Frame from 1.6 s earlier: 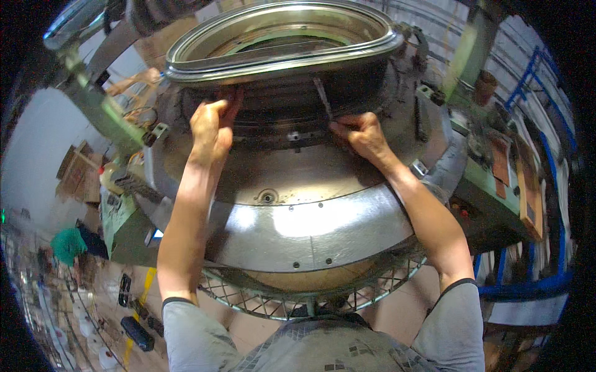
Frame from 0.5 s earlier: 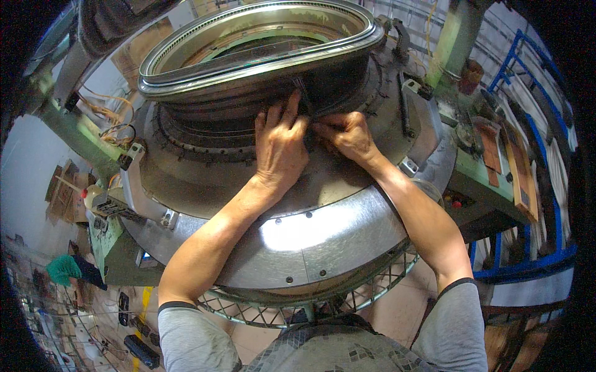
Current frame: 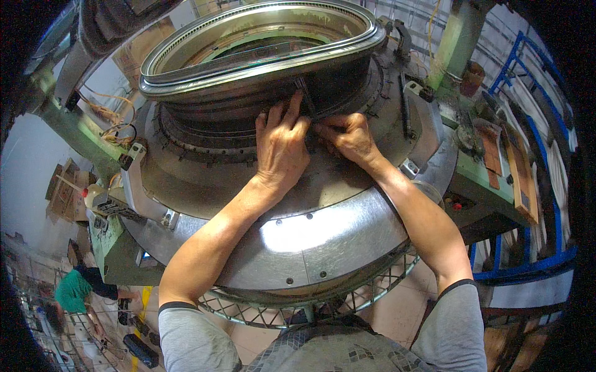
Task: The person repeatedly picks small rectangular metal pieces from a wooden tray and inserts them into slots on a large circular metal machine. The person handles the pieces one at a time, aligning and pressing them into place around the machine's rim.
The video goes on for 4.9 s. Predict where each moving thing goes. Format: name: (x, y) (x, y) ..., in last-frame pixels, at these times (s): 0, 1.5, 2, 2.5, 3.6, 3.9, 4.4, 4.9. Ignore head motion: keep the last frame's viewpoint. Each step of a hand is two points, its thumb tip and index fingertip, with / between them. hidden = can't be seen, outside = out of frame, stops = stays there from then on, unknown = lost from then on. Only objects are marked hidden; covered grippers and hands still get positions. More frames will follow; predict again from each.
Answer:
left hand: (297, 137)/(303, 125) (294, 133)/(300, 123) (296, 134)/(299, 125) (295, 135)/(299, 124) (291, 135)/(298, 121) (292, 134)/(298, 121) (289, 131)/(296, 115) (283, 125)/(290, 114)
right hand: (318, 130)/(317, 129) (316, 127)/(317, 127) (315, 126)/(316, 125) (315, 126)/(315, 124) (317, 128)/(318, 127) (316, 128)/(318, 126) (318, 134)/(323, 136) (306, 117)/(308, 120)

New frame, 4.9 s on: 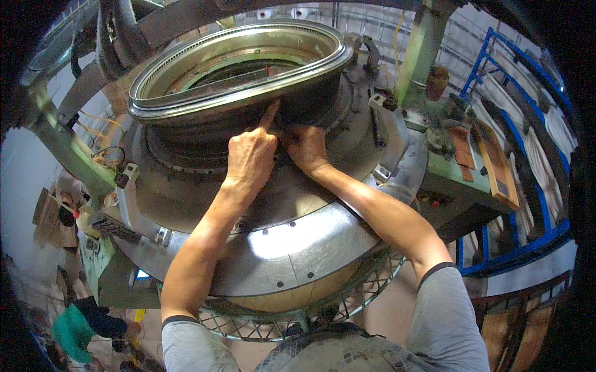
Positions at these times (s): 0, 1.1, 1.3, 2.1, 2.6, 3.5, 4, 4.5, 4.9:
left hand: (263, 144)/(269, 134) (251, 144)/(270, 105) (252, 143)/(268, 116) (252, 142)/(263, 127) (254, 144)/(262, 142) (252, 145)/(264, 139) (253, 143)/(268, 132) (259, 148)/(278, 133) (238, 142)/(268, 121)
right hand: (284, 136)/(286, 138) (275, 134)/(288, 135) (276, 129)/(294, 131) (283, 139)/(289, 136) (279, 138)/(286, 136) (278, 123)/(277, 127) (280, 115)/(272, 113) (297, 109)/(290, 109) (413, 222)/(409, 217)

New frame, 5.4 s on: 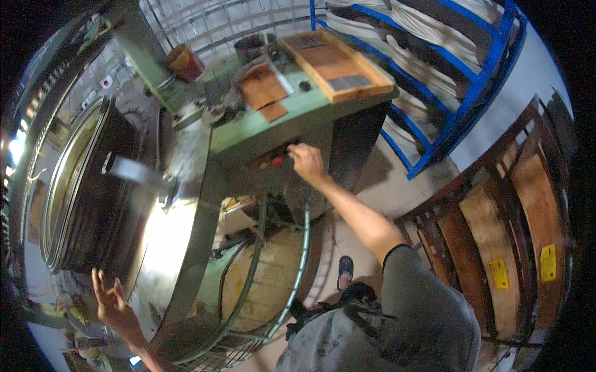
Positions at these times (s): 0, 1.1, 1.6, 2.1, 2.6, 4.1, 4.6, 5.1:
bundle of thin metal needles: hidden hidden hidden hidden hidden (339, 82) (331, 74) (329, 43)
left hand: (113, 284)/(92, 267) (290, 155)/(289, 139) (286, 175)/(277, 163) (306, 130)/(302, 115) (312, 125)/(311, 107) (326, 109)/(324, 93) (325, 76)/(305, 74) (338, 44)/(323, 39)
right hand: (292, 155)/(290, 147) (323, 52)/(317, 47) (344, 76)/(341, 73) (345, 79)/(340, 77) (344, 83)/(337, 79) (346, 81)/(341, 76) (345, 74)/(342, 70) (349, 55)/(345, 44)

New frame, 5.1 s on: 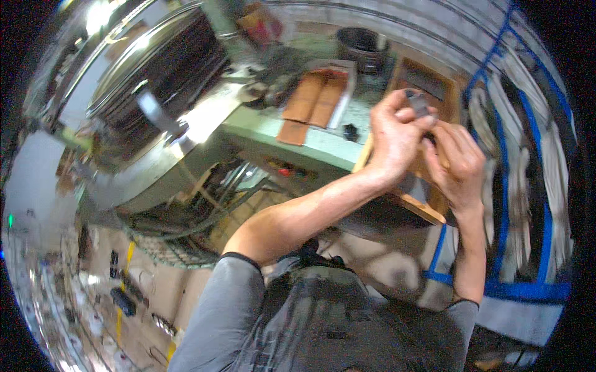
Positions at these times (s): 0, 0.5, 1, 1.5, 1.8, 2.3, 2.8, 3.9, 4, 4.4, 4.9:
bundle of thin metal needles: (420, 107) (148, 159) (100, 182) (106, 190) (129, 215) (123, 215) (125, 206) (146, 224) (149, 228) (147, 251) (142, 251)
left hand: (430, 117)/(420, 96) (152, 156)/(139, 141) (100, 177)/(92, 168) (99, 179)/(93, 171) (122, 206)/(121, 194) (118, 210)/(121, 198) (122, 212)/(117, 196) (139, 234)/(144, 223) (140, 236)/(146, 227) (145, 257)/(151, 246) (142, 256)/(149, 249)
right hand: (430, 143)/(435, 126) (302, 205)/(302, 191) (299, 168)/(311, 163) (265, 185)/(272, 180) (166, 242)/(159, 231) (133, 242)/(132, 239) (127, 208)/(132, 206) (148, 250)/(147, 246) (151, 255)/(150, 250) (152, 246)/(155, 240) (141, 239)/(145, 242)

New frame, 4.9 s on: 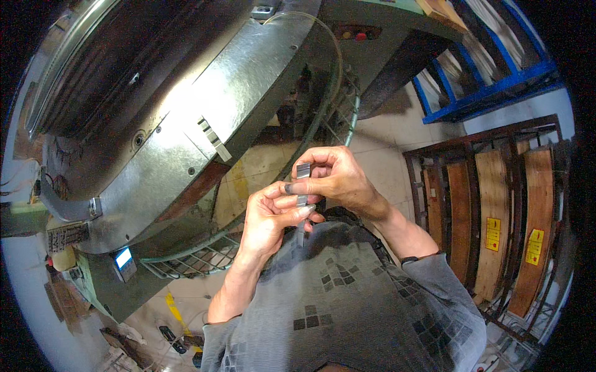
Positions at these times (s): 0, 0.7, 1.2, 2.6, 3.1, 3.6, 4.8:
bundle of thin metal needles: (303, 199) (298, 198) (300, 188) (270, 164) (278, 147) (308, 176) (161, 49)
left hand: (306, 208)/(305, 188) (299, 211)/(298, 192) (299, 207)/(298, 189) (286, 173)/(266, 155) (281, 171)/(267, 155) (314, 185)/(306, 167) (173, 62)/(165, 45)
right hand: (295, 176)/(296, 180) (289, 171)/(284, 170) (286, 180)/(288, 177) (288, 179)/(288, 176) (291, 174)/(290, 187) (317, 150)/(309, 142) (144, 45)/(142, 42)

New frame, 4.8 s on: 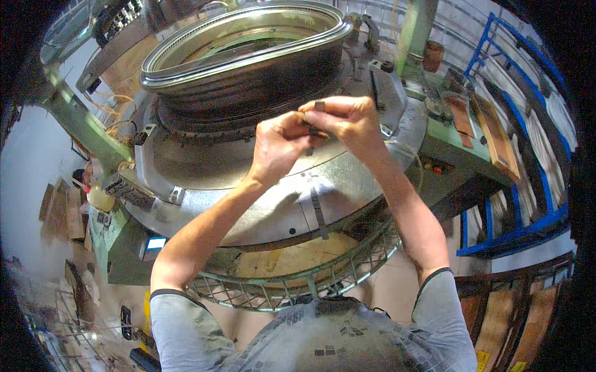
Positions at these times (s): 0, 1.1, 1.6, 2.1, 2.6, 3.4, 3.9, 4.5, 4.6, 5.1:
bundle of thin metal needles: (315, 126) (286, 141) (288, 144) (286, 141) (283, 134) (263, 108) (259, 102) (272, 87) stops
left hand: (316, 140)/(317, 122) (292, 141)/(292, 123) (292, 140)/(293, 127) (292, 143)/(293, 127) (291, 141)/(290, 128) (267, 112)/(265, 106) (261, 106)/(266, 103) (270, 102)/(266, 96) (273, 106)/(272, 100) (259, 105)/(264, 100)
right hand: (309, 116)/(306, 110) (275, 118)/(274, 115) (275, 118)/(275, 116) (275, 116)/(272, 116) (277, 111)/(272, 110) (278, 131)/(272, 124) (273, 116)/(273, 118) (283, 104)/(281, 101) (284, 105)/(280, 102) (280, 101)/(281, 101)

